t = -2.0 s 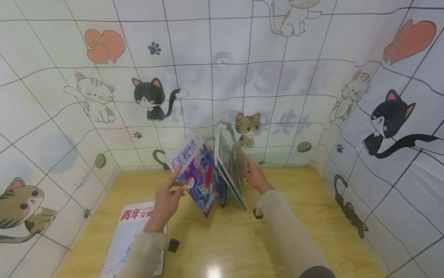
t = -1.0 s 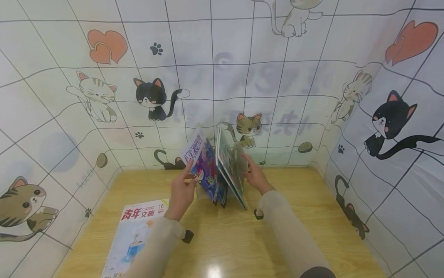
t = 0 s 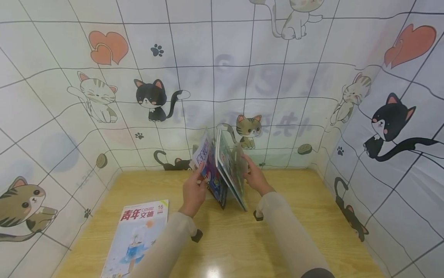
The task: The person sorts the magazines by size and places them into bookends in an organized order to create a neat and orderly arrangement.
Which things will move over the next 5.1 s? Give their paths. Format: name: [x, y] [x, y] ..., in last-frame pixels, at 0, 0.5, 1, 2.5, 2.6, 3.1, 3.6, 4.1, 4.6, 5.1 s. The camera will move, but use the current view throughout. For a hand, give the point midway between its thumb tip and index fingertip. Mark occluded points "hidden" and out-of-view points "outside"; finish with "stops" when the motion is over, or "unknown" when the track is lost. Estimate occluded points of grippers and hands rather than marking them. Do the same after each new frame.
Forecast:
left hand: [207, 171] [208, 171] [207, 172] [208, 179] [205, 179] [186, 182] [161, 193] [152, 202] [145, 208] [141, 216]

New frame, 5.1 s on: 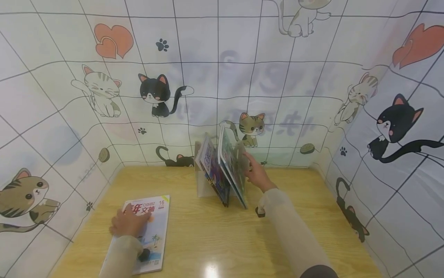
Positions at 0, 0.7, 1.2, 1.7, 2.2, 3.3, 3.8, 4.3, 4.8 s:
white and blue magazine with red title: [139, 235] [142, 235] [151, 235] [157, 236] [159, 236] [168, 231] [174, 228] [183, 226] [190, 220]
left hand: [142, 211] [142, 210] [141, 213] [144, 217] [142, 213] [156, 203] [162, 201] [170, 201] [174, 199]

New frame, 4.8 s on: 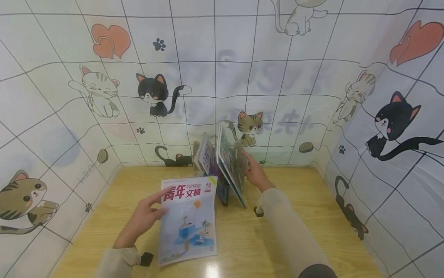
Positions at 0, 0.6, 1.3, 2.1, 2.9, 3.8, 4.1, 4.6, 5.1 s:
white and blue magazine with red title: [188, 219] [193, 202] [198, 192] [199, 178] [202, 165] [210, 162] [211, 164] stops
left hand: [172, 199] [175, 193] [179, 187] [183, 174] [191, 162] [204, 161] [207, 161] stops

